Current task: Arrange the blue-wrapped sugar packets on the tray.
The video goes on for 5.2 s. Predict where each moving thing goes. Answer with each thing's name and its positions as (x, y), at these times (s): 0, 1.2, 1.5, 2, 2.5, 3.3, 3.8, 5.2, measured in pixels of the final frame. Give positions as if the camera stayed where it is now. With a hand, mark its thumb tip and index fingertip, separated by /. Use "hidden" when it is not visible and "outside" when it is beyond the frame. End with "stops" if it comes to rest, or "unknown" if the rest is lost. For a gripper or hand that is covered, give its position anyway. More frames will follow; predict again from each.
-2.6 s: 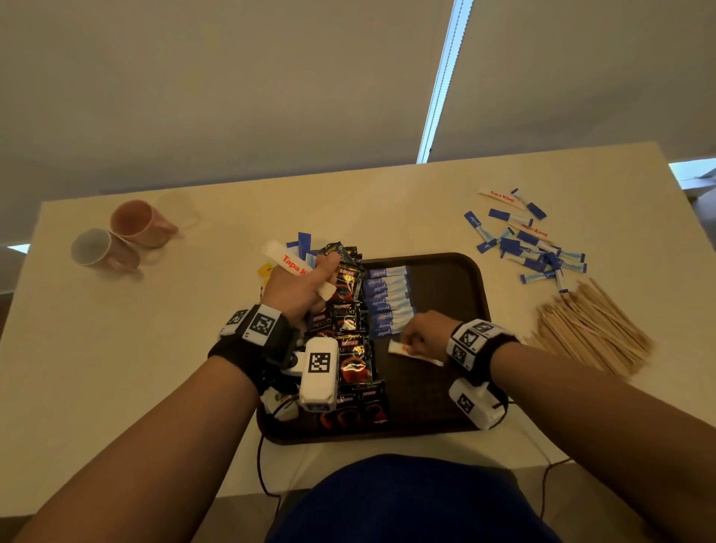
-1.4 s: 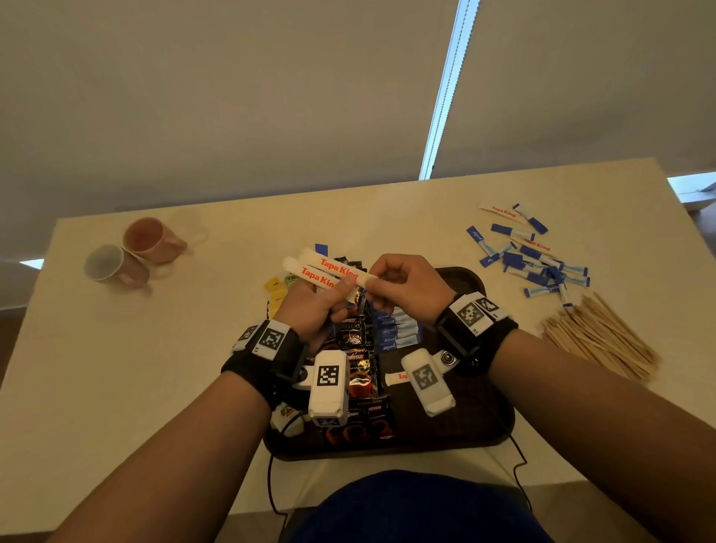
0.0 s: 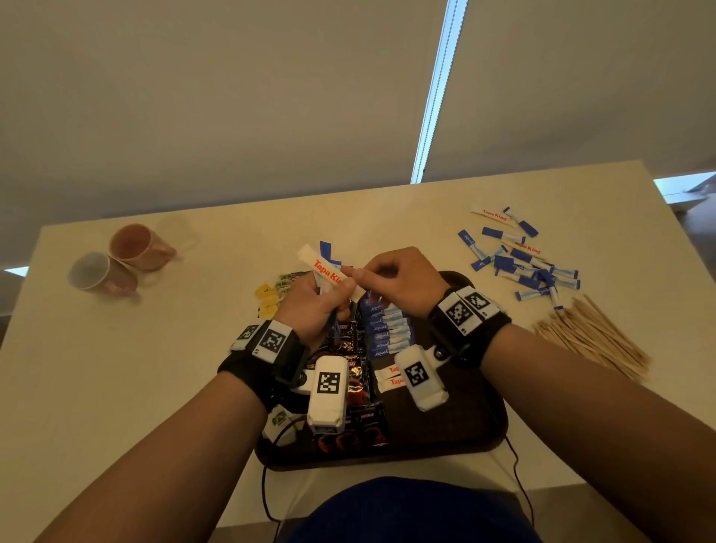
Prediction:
white Tapa King packet: (329, 272) (449, 357) stops
bunch of blue sugar packets: (327, 255) (341, 276) (342, 272) (356, 283) (359, 277) (366, 278) (343, 279) (359, 277)
blue sugar packet: hidden hidden hidden (368, 265) (382, 278) (394, 275) (408, 311) hidden
left hand: (350, 282)/(350, 287) (353, 289)/(363, 290) (359, 280)/(355, 289) (368, 292)/(369, 303) (368, 264)/(373, 284) (394, 280)/(391, 292) (371, 285)/(362, 287) (368, 281)/(379, 294)
right hand: (349, 270)/(356, 283) (455, 347)/(451, 347) (424, 329)/(425, 329) (360, 270)/(367, 281) (399, 282)/(398, 273) (418, 293)/(400, 288) (418, 299)/(417, 298) (399, 274)/(399, 276)

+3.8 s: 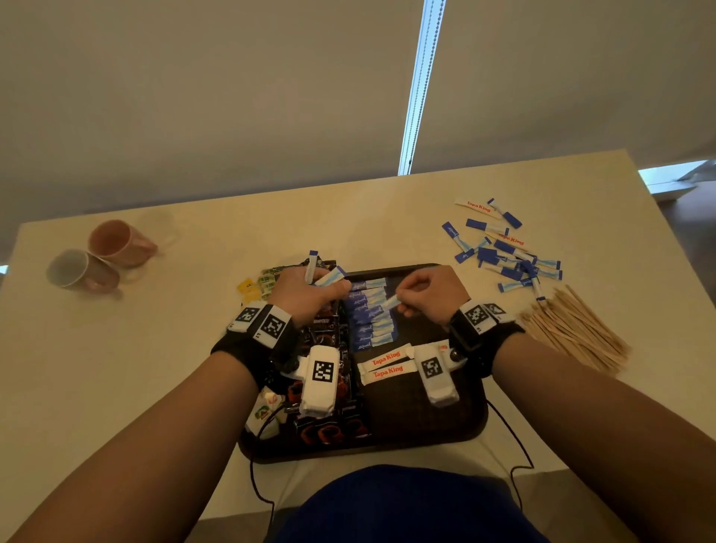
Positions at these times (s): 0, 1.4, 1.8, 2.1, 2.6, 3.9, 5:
bunch of blue sugar packets: (321, 273) (336, 272) (327, 282) (308, 264) (314, 268) (351, 292) (374, 268)
left hand: (349, 279)/(341, 281) (346, 275)/(357, 288) (346, 290)/(347, 302) (331, 274)/(333, 283) (337, 282)/(338, 290) (332, 315)/(351, 289) (367, 276)/(374, 268)
right hand: (398, 293)/(397, 291) (377, 268)/(377, 270) (378, 295)/(377, 291) (388, 332)/(386, 335) (379, 342)/(379, 337) (370, 285)/(371, 282) (407, 264)/(412, 272)

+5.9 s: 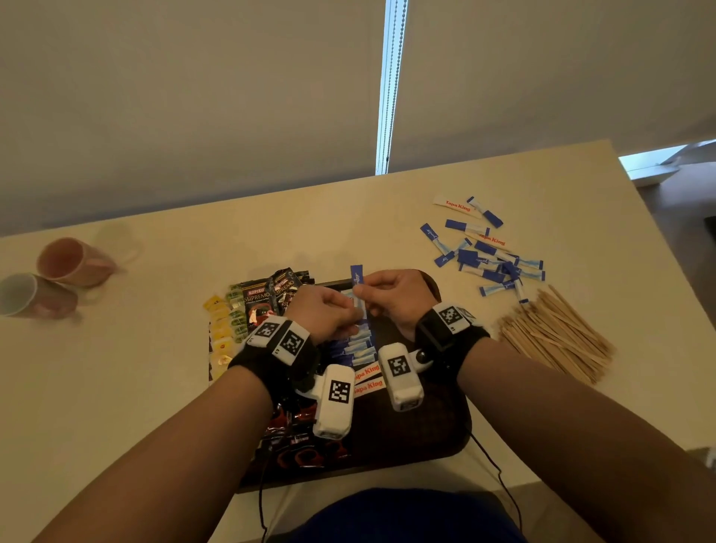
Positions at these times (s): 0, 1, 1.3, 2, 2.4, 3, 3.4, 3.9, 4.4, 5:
bunch of blue sugar packets: (358, 289) (380, 299) (380, 298) (387, 295) stops
bunch of blue sugar packets: (494, 265) (494, 265) (494, 265) (474, 251) (472, 251) (394, 282) (361, 286) (341, 286) (347, 279) (333, 288)
left hand: (360, 314)/(354, 311) (337, 298)/(339, 296) (342, 297)/(344, 294) (392, 295)/(397, 294) (400, 295)/(403, 293) (387, 274)/(396, 268) (359, 289)/(360, 272) (343, 287)/(348, 271) (349, 283)/(354, 271) (343, 284)/(337, 272)
right hand: (352, 289)/(357, 288) (387, 294)/(386, 287) (391, 284)/(390, 283) (479, 261)/(471, 245) (478, 253)/(475, 253) (389, 290)/(383, 279) (396, 272)/(388, 272) (400, 289)/(398, 289) (373, 259)/(377, 284) (398, 296)/(400, 292)

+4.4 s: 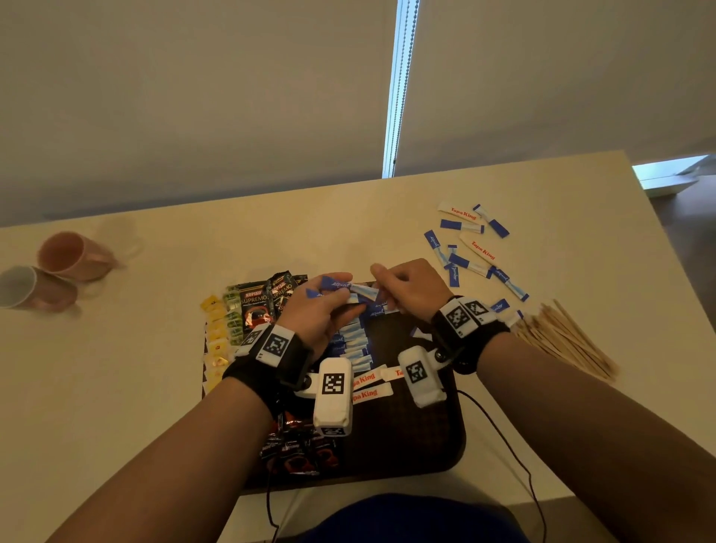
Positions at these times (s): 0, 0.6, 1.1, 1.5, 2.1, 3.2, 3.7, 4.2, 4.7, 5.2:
bunch of blue sugar packets: (343, 289) (328, 297) (337, 298) (343, 304) (360, 299) (359, 295) (367, 302) (398, 330) (391, 325) (391, 325)
blue sugar packet: (423, 335) (423, 335) (423, 335) (423, 335) (423, 335) (423, 335) (423, 335) (425, 336) (427, 338) (381, 329)
left hand: (347, 291)/(352, 279) (340, 291)/(335, 279) (353, 292)/(347, 286) (364, 301)/(357, 286) (357, 306)/(360, 291) (350, 289)/(354, 299) (363, 306)/(357, 299) (347, 296)/(346, 291) (349, 295)/(351, 290) (370, 317)/(373, 309)
right hand: (371, 267)/(375, 293) (397, 306)/(399, 301) (386, 288)/(393, 293) (369, 300)/(373, 302) (393, 293)/(390, 286) (369, 288)/(371, 294) (380, 299)/(378, 298) (409, 319)/(414, 324) (431, 336)/(434, 323) (376, 321)/(370, 331)

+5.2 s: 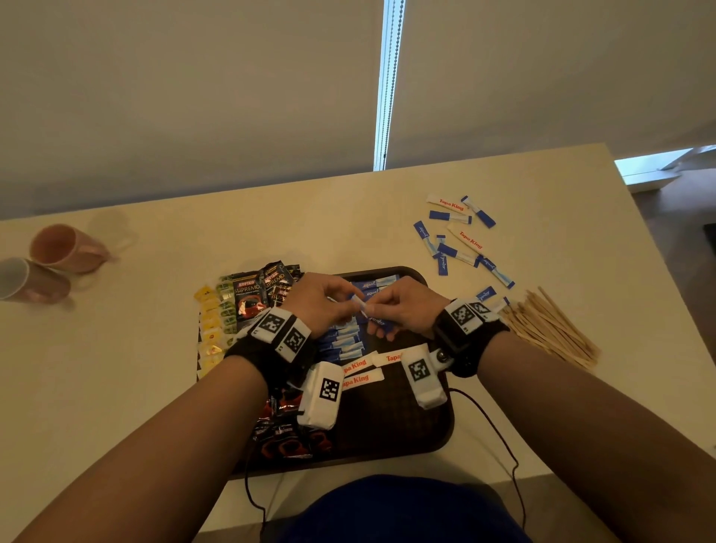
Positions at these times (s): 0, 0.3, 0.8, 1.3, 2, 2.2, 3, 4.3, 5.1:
blue sugar packet: (370, 312) (358, 301) (358, 293) (380, 329) (384, 318) (384, 318) (384, 318) hidden hidden
bunch of blue sugar packets: (456, 253) (456, 253) (456, 253) (456, 253) (456, 253) (447, 246) (440, 239) (301, 288) (289, 299)
blue sugar packet: hidden hidden hidden hidden hidden hidden hidden (371, 285) (378, 327)
left hand: (360, 302)/(363, 295) (344, 298)/(343, 296) (353, 299)/(355, 288) (343, 294)/(344, 291) (347, 293)/(350, 291) (351, 288)/(355, 286) (349, 284)/(353, 283) (314, 275)/(330, 283) (301, 281)/(309, 287)
right hand: (366, 306)/(360, 316) (375, 299)/(371, 300) (361, 283)/(362, 281) (390, 322)/(389, 322) (400, 276)/(407, 278) (443, 246)/(465, 245) (427, 246)/(451, 241) (355, 280)/(353, 279) (392, 318)/(394, 320)

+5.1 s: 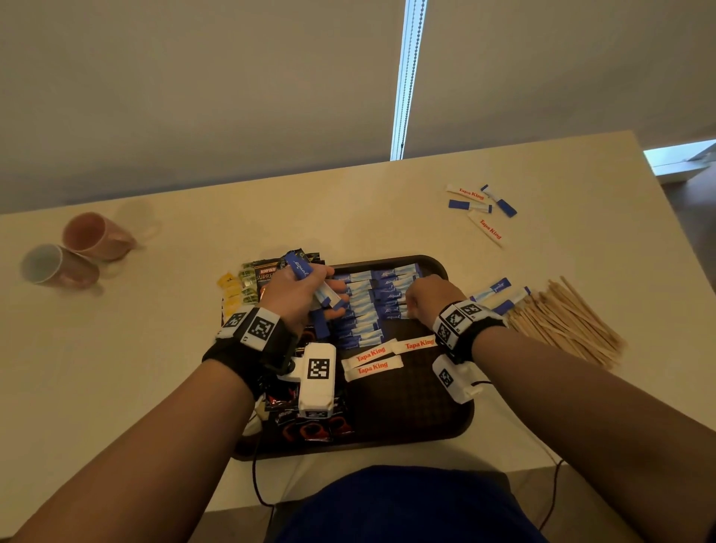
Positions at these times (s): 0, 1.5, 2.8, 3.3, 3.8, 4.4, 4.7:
bunch of blue sugar packets: (314, 282) (343, 265) (345, 267) (320, 301) (329, 288) (360, 269) (376, 275)
left hand: (324, 267)/(331, 273) (343, 275)/(349, 266) (351, 269)/(346, 263) (319, 280)/(335, 266) (334, 272)/(340, 266) (346, 266)/(342, 259) (363, 290)/(359, 277)
right hand: (411, 307)/(413, 308) (358, 274)/(364, 273) (374, 265)/(371, 264) (412, 309)/(411, 313) (399, 298)/(405, 303) (380, 272)/(369, 280) (383, 263)/(386, 268)

